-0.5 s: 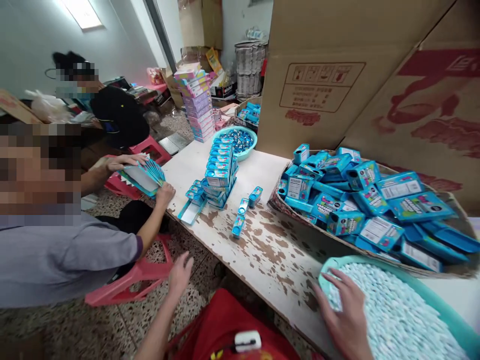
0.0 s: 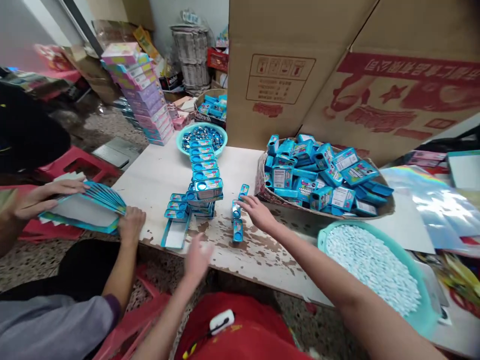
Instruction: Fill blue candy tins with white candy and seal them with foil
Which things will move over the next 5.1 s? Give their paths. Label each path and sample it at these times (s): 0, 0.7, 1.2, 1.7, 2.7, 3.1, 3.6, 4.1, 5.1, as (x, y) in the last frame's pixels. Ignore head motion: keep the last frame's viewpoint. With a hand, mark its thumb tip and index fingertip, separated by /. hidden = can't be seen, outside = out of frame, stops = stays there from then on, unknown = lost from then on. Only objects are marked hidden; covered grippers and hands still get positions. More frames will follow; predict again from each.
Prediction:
blue candy tin: (238, 231) (237, 234) (240, 240) (235, 240) (268, 246) (276, 252) (272, 252) (272, 243) (253, 274)
blue candy tin: (236, 209) (237, 225) (239, 230) (234, 230) (273, 239) (282, 245) (282, 251) (281, 245) (257, 261)
blue candy tin: (244, 192) (244, 192) (237, 213) (237, 221) (281, 232) (290, 240) (292, 250) (289, 251) (250, 248)
blue display tray with tins: (176, 224) (176, 224) (176, 224) (176, 224) (222, 254) (240, 240) (254, 238) stops
left hand: (211, 242)/(202, 231) (229, 238)/(230, 221) (233, 243)/(235, 223) (212, 243)/(215, 226) (206, 250)/(212, 244) (224, 240)/(226, 231) (276, 250)/(266, 232) (293, 253)/(276, 230) (256, 278)/(266, 260)
right hand: (250, 211)/(239, 205) (246, 219)/(233, 214) (241, 213)/(237, 206) (242, 244)/(234, 217) (269, 249)/(279, 226) (275, 255)/(290, 234) (282, 258)/(302, 243) (307, 250)/(296, 251) (258, 280)/(256, 269)

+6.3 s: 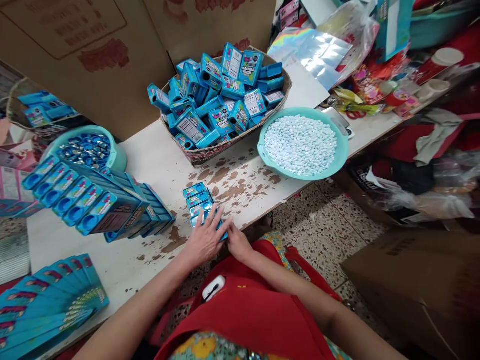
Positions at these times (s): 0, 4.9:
left hand: (221, 243)/(233, 221) (225, 191)/(215, 181)
right hand: (230, 236)/(221, 223) outside

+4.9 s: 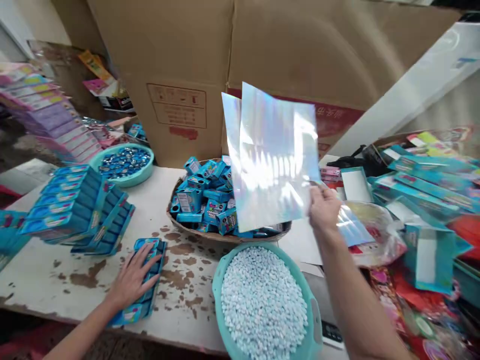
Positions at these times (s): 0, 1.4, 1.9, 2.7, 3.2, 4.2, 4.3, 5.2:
holographic foil sticker sheet: (279, 160) (128, 323) outside outside outside (114, 343) (112, 344) (102, 351)
holographic foil sheet: (232, 140) (215, 180) stops
small foil strip: hidden hidden hidden hidden hidden (138, 264) (141, 260) (148, 260)
left hand: (155, 276)/(160, 257) (97, 307)/(106, 300) (15, 334)/(55, 288) outside (46, 348)/(49, 355) (133, 272)/(141, 257) (135, 268)/(142, 253) (140, 337)/(146, 332)
right hand: (324, 187)/(320, 188) (188, 343)/(223, 303) outside/(157, 318) outside (135, 341)/(141, 341) (164, 321)/(169, 323) (163, 322)/(168, 324) (162, 335)/(168, 325)

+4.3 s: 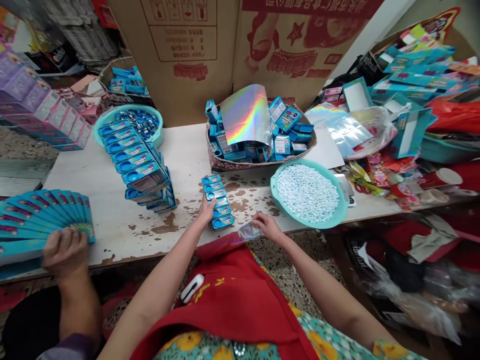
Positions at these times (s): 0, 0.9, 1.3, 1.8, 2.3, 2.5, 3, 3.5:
holographic foil sticker sheet: (227, 240) (227, 242) (224, 240) (224, 239) (223, 242) (224, 251) (224, 251) hidden
small foil strip: hidden hidden hidden (264, 239) (245, 215) (227, 214) (217, 216) (218, 221)
left hand: (214, 198)/(209, 191) (245, 230)/(244, 230) (242, 230)/(242, 232) (238, 232)/(240, 231) (236, 233)/(234, 233) (225, 222)/(220, 211) (213, 219)/(212, 219) (210, 222)/(209, 221)
right hand: (253, 221)/(254, 223) (258, 226)/(256, 223) (256, 239)/(252, 226) (273, 234)/(275, 236) (253, 211)/(254, 213) (236, 209)/(238, 211) (220, 214)/(222, 215) (222, 218)/(223, 219)

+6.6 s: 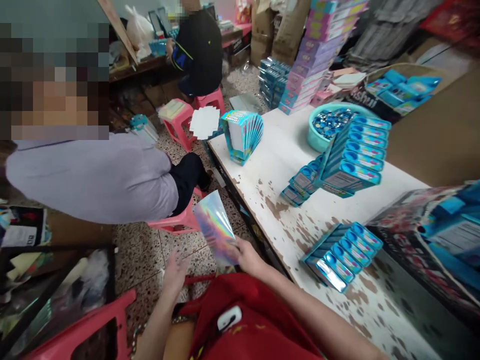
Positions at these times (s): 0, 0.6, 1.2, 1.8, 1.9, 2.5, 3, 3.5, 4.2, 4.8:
blue candy tin: (330, 274) (330, 274) (327, 266) (335, 229) stops
blue candy tin: (338, 266) (338, 266) (336, 259) (340, 222) stops
blue candy tin: (347, 258) (347, 258) (345, 251) (347, 214) stops
blue display tray with tins: (341, 256) (341, 256) (339, 250) (342, 213) (341, 217) (345, 215) stops
holographic foil sticker sheet: (215, 227) (234, 238) (317, 288) (312, 268) (311, 272) (309, 270) (305, 264) (299, 261) stops
small foil strip: hidden hidden (360, 244) (356, 207) stops
small foil strip: hidden hidden hidden hidden hidden hidden hidden hidden (365, 282) (335, 219)
left hand: (194, 252)/(184, 243) (225, 236)/(228, 231) (306, 266)/(314, 244) (330, 234)/(325, 223) (330, 234)/(327, 222) (313, 249)/(310, 252) (351, 270)/(349, 265) (355, 268)/(349, 271) (377, 276)/(369, 276) (334, 207)/(332, 207)
right hand: (227, 248)/(221, 240) (257, 244)/(265, 221) (335, 292)/(330, 295) (347, 251)/(343, 252) (348, 250)/(343, 253) (372, 294)/(365, 298) (369, 281)/(358, 285) (348, 288)/(350, 272) (404, 288)/(393, 291) (370, 228)/(366, 230)

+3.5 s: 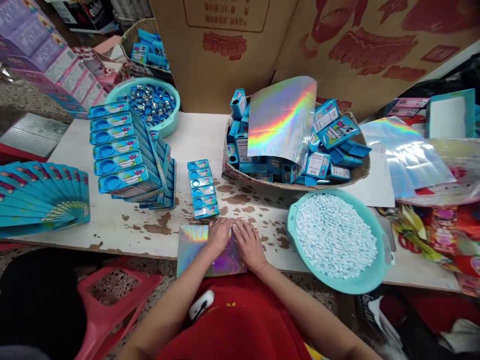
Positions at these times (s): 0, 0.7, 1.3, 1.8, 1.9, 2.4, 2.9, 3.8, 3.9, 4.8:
small foil strip: hidden (236, 233) (198, 202) (196, 212) (196, 213) (200, 202) (205, 202) stops
left hand: (231, 225)/(232, 228) (229, 232)/(230, 233) (180, 204)/(180, 203) (180, 212)/(182, 211) (183, 211)/(184, 211) (188, 204)/(188, 203) (192, 212)/(193, 205) (227, 224)/(229, 227) (228, 224)/(229, 227) (187, 192)/(188, 192)
right hand: (238, 241)/(231, 229) (237, 231)/(239, 234) (210, 196)/(211, 198) (198, 204)/(200, 208) (196, 208)/(202, 212) (205, 201)/(210, 200) (214, 196)/(217, 197) (232, 239)/(230, 227) (234, 241)/(233, 236) (201, 189)/(203, 191)

